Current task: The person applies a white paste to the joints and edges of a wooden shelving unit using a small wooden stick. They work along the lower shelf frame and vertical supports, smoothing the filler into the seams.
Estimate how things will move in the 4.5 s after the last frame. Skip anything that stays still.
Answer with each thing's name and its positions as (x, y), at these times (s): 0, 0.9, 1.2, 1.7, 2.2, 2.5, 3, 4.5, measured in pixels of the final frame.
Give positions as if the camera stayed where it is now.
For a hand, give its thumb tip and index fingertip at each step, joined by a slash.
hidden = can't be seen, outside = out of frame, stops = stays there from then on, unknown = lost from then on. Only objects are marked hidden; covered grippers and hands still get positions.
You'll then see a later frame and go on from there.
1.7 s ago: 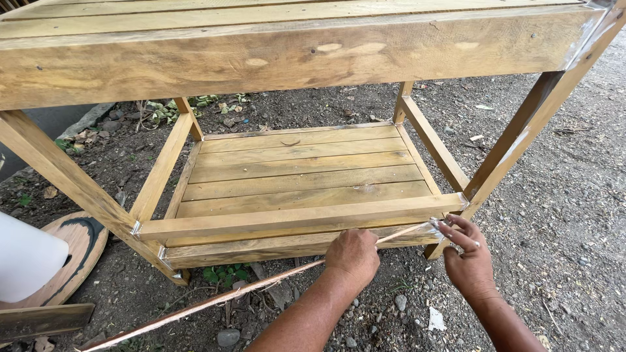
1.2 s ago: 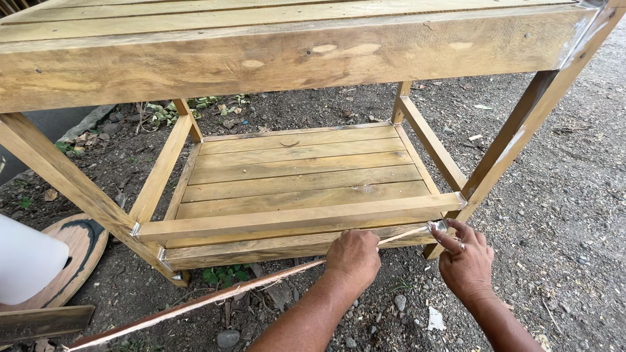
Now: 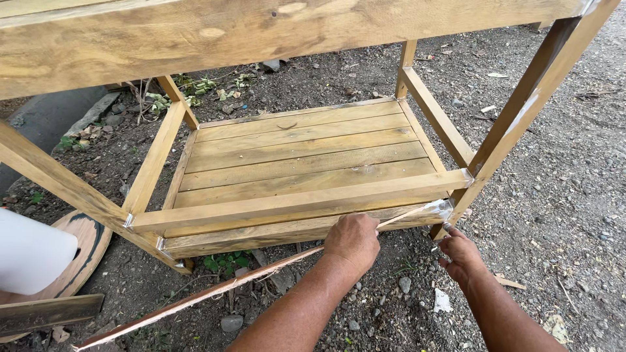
long thin wooden stick with paste on its tip: (274, 267) (276, 271) (277, 274) (280, 278) (261, 283) (267, 280) (280, 266) (269, 246)
left hand: (374, 235)/(375, 236) (373, 239)/(374, 239) (368, 236)/(372, 238) (370, 239)/(365, 239) (371, 233)/(370, 235) (374, 231)/(371, 235) (385, 230)/(385, 231) (366, 197)/(368, 200)
right hand: (441, 238)/(443, 217) (429, 243)/(439, 220) (429, 232)/(429, 207) (429, 226)/(422, 207) (432, 230)/(425, 208) (431, 233)/(425, 210) (434, 241)/(423, 222) (443, 230)/(445, 221)

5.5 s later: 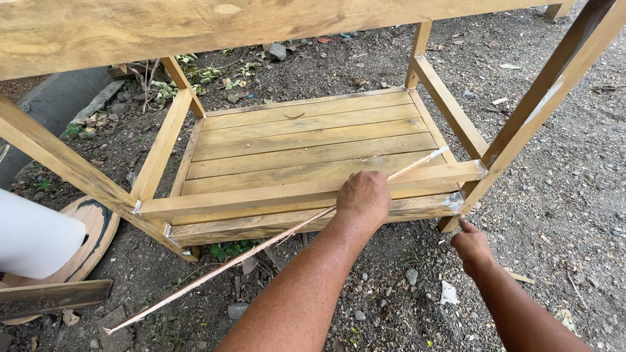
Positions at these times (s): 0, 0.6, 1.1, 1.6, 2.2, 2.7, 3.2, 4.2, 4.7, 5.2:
long thin wooden stick with paste on its tip: (282, 236) (288, 230) (287, 235) (293, 211) (293, 202) (292, 201) (268, 202) (258, 208) (259, 214) (275, 215)
left hand: (378, 189)/(378, 191) (372, 193)/(379, 191) (382, 192)/(381, 199) (384, 198)/(391, 180) (402, 197)/(404, 173) (403, 199)/(406, 175) (398, 200)/(398, 179) (397, 205)/(397, 185) (406, 208)/(406, 192) (410, 206)/(409, 188)
right hand: (448, 240)/(456, 208) (469, 187)/(461, 176) (455, 197)/(451, 174) (463, 189)/(461, 165) (512, 170)/(479, 173) (520, 177)/(479, 169) (478, 182)/(467, 179) (463, 193)/(452, 190) (461, 237)/(465, 225) (455, 228)/(457, 219)

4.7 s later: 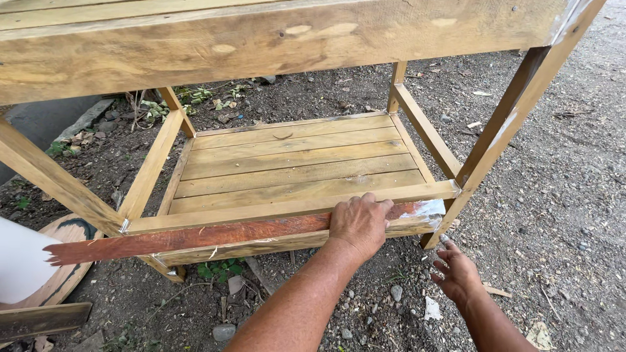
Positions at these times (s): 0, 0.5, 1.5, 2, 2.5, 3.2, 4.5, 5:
long thin wooden stick with paste on its tip: (249, 231) (265, 231) (261, 235) (263, 236) (265, 235) (262, 239) stops
right hand: (442, 251)/(446, 240) (436, 243)/(438, 234) (414, 259)/(425, 224) (413, 253)/(431, 226) (413, 250)/(434, 220) (403, 242)/(430, 218) (410, 251)/(414, 245) (435, 239)/(431, 232)

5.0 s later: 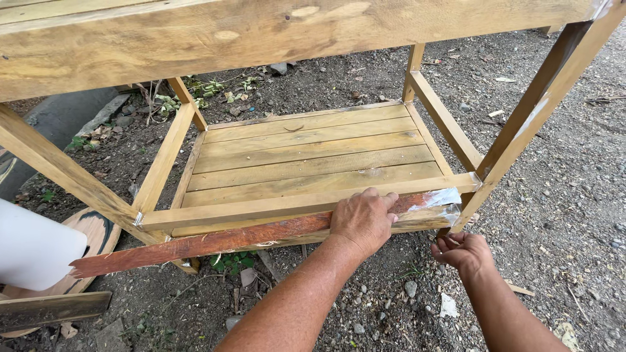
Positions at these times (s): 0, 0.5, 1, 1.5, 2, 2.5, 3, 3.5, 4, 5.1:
right hand: (454, 235)/(449, 228) (455, 232)/(443, 225) (448, 235)/(444, 229) (452, 235)/(448, 228) (455, 234)/(454, 220) (466, 232)/(463, 219) (430, 244)/(432, 227) (432, 237)/(452, 218) (432, 243)/(443, 218) (437, 248)/(451, 223)

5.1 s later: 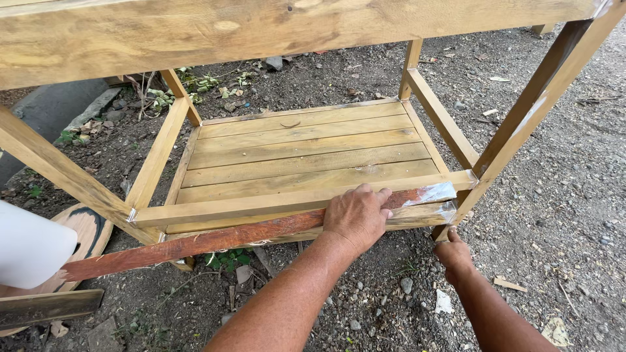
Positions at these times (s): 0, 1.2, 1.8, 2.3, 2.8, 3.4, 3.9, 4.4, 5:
long thin wooden stick with paste on its tip: (262, 232) (260, 232) (256, 234) (253, 230) (245, 237) (258, 241) (255, 247) (265, 256) (273, 268)
left hand: (392, 216)/(386, 196) (386, 217)/(382, 197) (386, 215)/(381, 195) (386, 216)/(381, 196) (385, 218)/(373, 215) (387, 216)/(376, 219) (386, 216)/(372, 224) (381, 218)/(371, 228) (381, 218)/(376, 232)
right hand: (435, 245)/(449, 220) (437, 229)/(436, 219) (454, 233)/(453, 212) (466, 217)/(459, 194) (453, 221)/(436, 197) (447, 228)/(433, 216) (446, 220)/(436, 205) (437, 222)/(432, 220) (437, 232)/(428, 220)

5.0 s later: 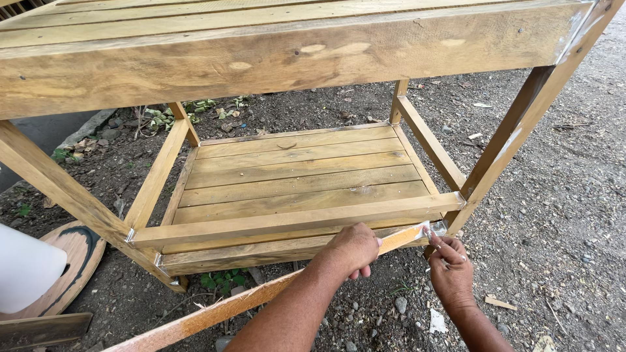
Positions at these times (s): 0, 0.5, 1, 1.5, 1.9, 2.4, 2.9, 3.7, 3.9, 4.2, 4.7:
long thin wooden stick with paste on its tip: (274, 288) (274, 290) (280, 288) (280, 287) (277, 287) (272, 289) (269, 287) (269, 283) (255, 282) (242, 280) (234, 275)
left hand: (379, 239)/(374, 252) (376, 243)/(369, 258) (378, 240)/(369, 257) (374, 243)/(365, 258) (368, 242)/(359, 260) (368, 245)/(356, 262) (363, 245)/(353, 260) (360, 239)/(350, 254) (358, 233)/(347, 255) (349, 225)/(340, 242) (346, 223)/(338, 239)
right hand: (432, 252)/(423, 240) (432, 255)/(428, 252) (439, 266)/(446, 248) (430, 258)/(443, 242) (419, 246)/(424, 229) (422, 255)/(434, 243) (412, 261)/(430, 234) (441, 259)/(439, 224) (423, 249)/(433, 219) (436, 234)/(453, 209) (432, 227)/(450, 200)

